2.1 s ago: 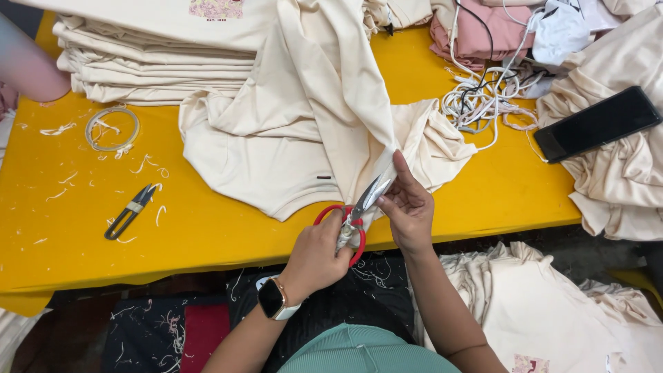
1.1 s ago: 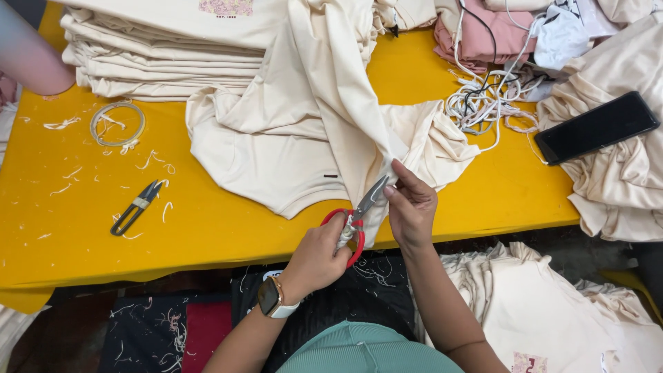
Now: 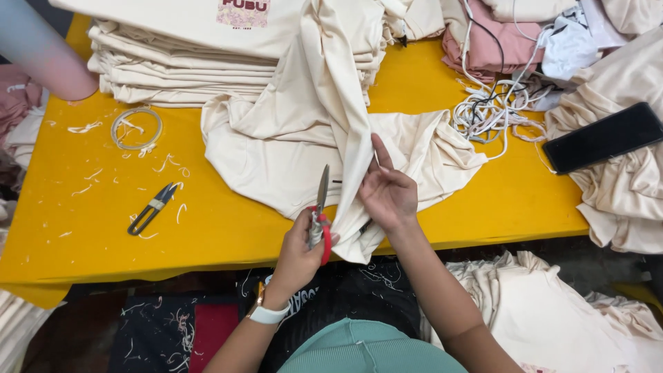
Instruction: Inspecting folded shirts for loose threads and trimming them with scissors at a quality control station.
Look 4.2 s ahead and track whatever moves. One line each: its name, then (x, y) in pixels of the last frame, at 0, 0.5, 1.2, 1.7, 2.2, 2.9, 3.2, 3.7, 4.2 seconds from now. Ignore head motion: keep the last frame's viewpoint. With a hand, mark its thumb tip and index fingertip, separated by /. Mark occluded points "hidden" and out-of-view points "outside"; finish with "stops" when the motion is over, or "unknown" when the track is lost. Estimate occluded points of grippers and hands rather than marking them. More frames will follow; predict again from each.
red-handled scissors: (319, 213) (261, 258) (233, 278) (251, 224) (307, 221) (346, 214) (348, 224) (354, 223) (356, 222)
cream T-shirt: (334, 140) (321, 170) (329, 166) (327, 174) (330, 173) stops
left hand: (338, 235)/(327, 221) (284, 285)/(278, 275) (240, 309)/(237, 276) (270, 241)/(263, 226) (312, 237)/(306, 225) (348, 241)/(345, 215) (344, 254)/(347, 219) (344, 252)/(352, 219) (349, 250)/(356, 212)
right hand: (383, 175)/(375, 137) (364, 138)/(362, 107) (401, 139)/(427, 90) (380, 150)/(394, 117) (370, 181)/(389, 150) (377, 201)/(399, 164) (378, 204)/(403, 165) (377, 205)/(401, 166) (380, 199)/(402, 162)

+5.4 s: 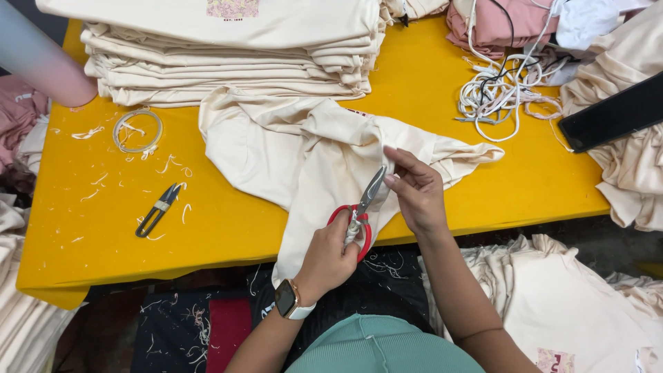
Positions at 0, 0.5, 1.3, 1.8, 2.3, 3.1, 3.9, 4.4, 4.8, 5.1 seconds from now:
red-handled scissors: (358, 214) (362, 209) (361, 205) (359, 205) (362, 202) (364, 199) (362, 195) (342, 195) (352, 115) (84, 99)
cream T-shirt: (331, 161) (331, 159) (333, 160) (332, 160) (331, 158) (331, 158) (330, 160) (326, 162) (331, 182) (317, 179)
left hand: (353, 242)/(358, 225) (360, 236)/(361, 210) (356, 236)/(360, 213) (358, 233)/(359, 210) (362, 229)/(362, 205) (363, 228)/(364, 200) (361, 228)/(365, 199) (354, 224)/(357, 186) (346, 119)/(349, 109) (122, 122)/(111, 107)
right hand: (385, 180)/(392, 150) (381, 185)/(402, 138) (378, 187)/(396, 141) (377, 188)/(396, 143) (375, 193)/(395, 144) (376, 195)/(398, 150) (379, 194)/(387, 163) (381, 190)/(385, 163) (387, 189)/(400, 169) (344, 250)/(331, 253)

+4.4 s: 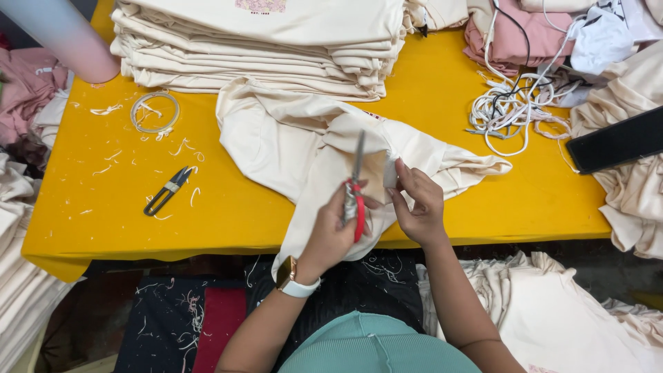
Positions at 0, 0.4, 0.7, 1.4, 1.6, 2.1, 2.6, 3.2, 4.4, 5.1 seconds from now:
red-handled scissors: (353, 189) (372, 110) (118, 68) (301, 184) (310, 211) (347, 224) (331, 201) (351, 213) (351, 220) (358, 218)
cream T-shirt: (340, 155) (344, 175) (330, 170) (370, 134) (374, 130) (373, 137) (368, 137) (368, 131) stops
left hand: (362, 218)/(369, 182) (366, 114)/(370, 103) (150, 94)/(142, 78) (332, 184)/(325, 167) (339, 215)/(335, 189) (373, 233)/(372, 209) (357, 222)/(350, 205) (353, 239)/(348, 217) (337, 249)/(342, 219) (350, 245)/(354, 220)
right hand: (391, 188)/(399, 161) (398, 186)/(413, 168) (349, 245)/(336, 246) (386, 181)/(380, 190) (383, 179)/(388, 171) (389, 201)/(398, 170) (392, 206)/(402, 179) (390, 203)/(412, 168) (383, 200)/(407, 169) (383, 199)/(406, 168)

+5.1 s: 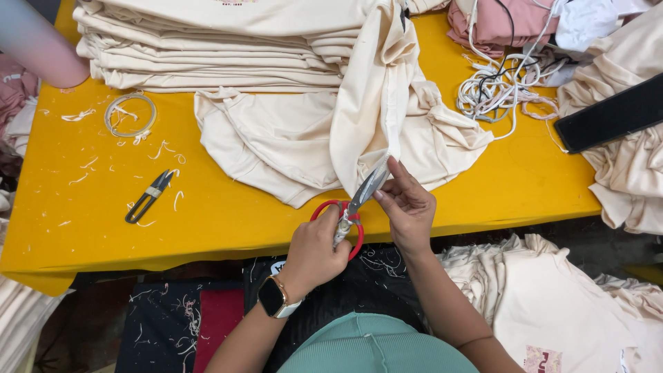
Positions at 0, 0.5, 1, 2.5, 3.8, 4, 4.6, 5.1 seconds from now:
red-handled scissors: (348, 214) (353, 213) (353, 216) (323, 192) (344, 221) (346, 223) (349, 221) (354, 218)
left hand: (341, 243)/(343, 216) (347, 243)/(349, 221) (346, 243)/(352, 224) (351, 209)/(334, 189) (335, 253)/(337, 226) (336, 253)/(341, 227) (340, 252)/(344, 226) (347, 249)/(349, 222)
right hand: (372, 194)/(394, 160) (373, 197)/(392, 165) (380, 187)/(387, 170) (361, 210)/(377, 174) (369, 202)/(389, 163) (369, 203)/(390, 165) (377, 200)/(393, 165) (376, 199)/(396, 162)

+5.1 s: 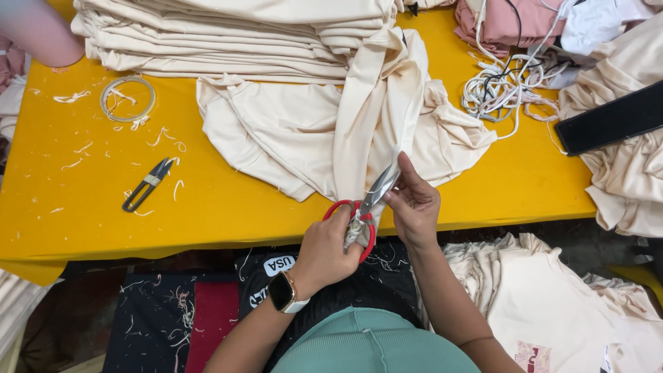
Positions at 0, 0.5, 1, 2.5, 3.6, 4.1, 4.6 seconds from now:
red-handled scissors: (362, 212) (360, 211) (364, 212) (371, 204) (272, 213) (231, 201) (293, 207)
cream T-shirt: (352, 124) (353, 125) (351, 125) (353, 129) (351, 140) (345, 147) (349, 143)
left hand: (354, 244)/(357, 217) (354, 242)/(356, 219) (357, 239)/(362, 218) (368, 234)/(371, 209) (299, 234)/(289, 221) (265, 216)/(252, 209) (319, 227)/(303, 216)
right hand: (383, 195)/(405, 158) (379, 196)/(404, 155) (395, 188)/(406, 163) (380, 199)/(405, 158) (412, 120)/(418, 98) (425, 113)/(421, 114) (425, 93)/(447, 56)

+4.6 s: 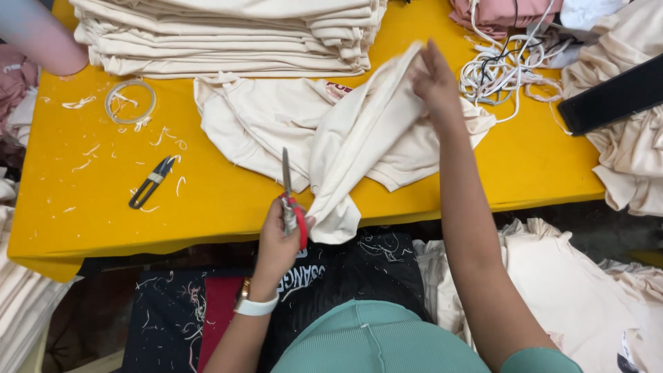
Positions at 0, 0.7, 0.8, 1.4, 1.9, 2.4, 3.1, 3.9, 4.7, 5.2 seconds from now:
red-handled scissors: (289, 200) (335, 223) (338, 223) (355, 216) (356, 218) (360, 215) (359, 213) (364, 214) (373, 209) (370, 207)
left hand: (314, 218)/(300, 208) (342, 245)/(337, 228) (343, 249)/(337, 227) (346, 241)/(347, 220) (347, 243)/(350, 223) (353, 241)/(356, 222) (351, 240)/(355, 224) (356, 242)/(358, 225) (363, 237)/(366, 215) (362, 237)/(364, 212)
right hand: (416, 82)/(436, 42) (368, 189)/(376, 155) (375, 189)/(384, 157) (382, 196)/(404, 160) (387, 190)/(406, 161) (390, 191)/(406, 162) (391, 187)/(403, 162) (393, 189)/(408, 162) (396, 190)/(415, 156) (396, 187)/(415, 154)

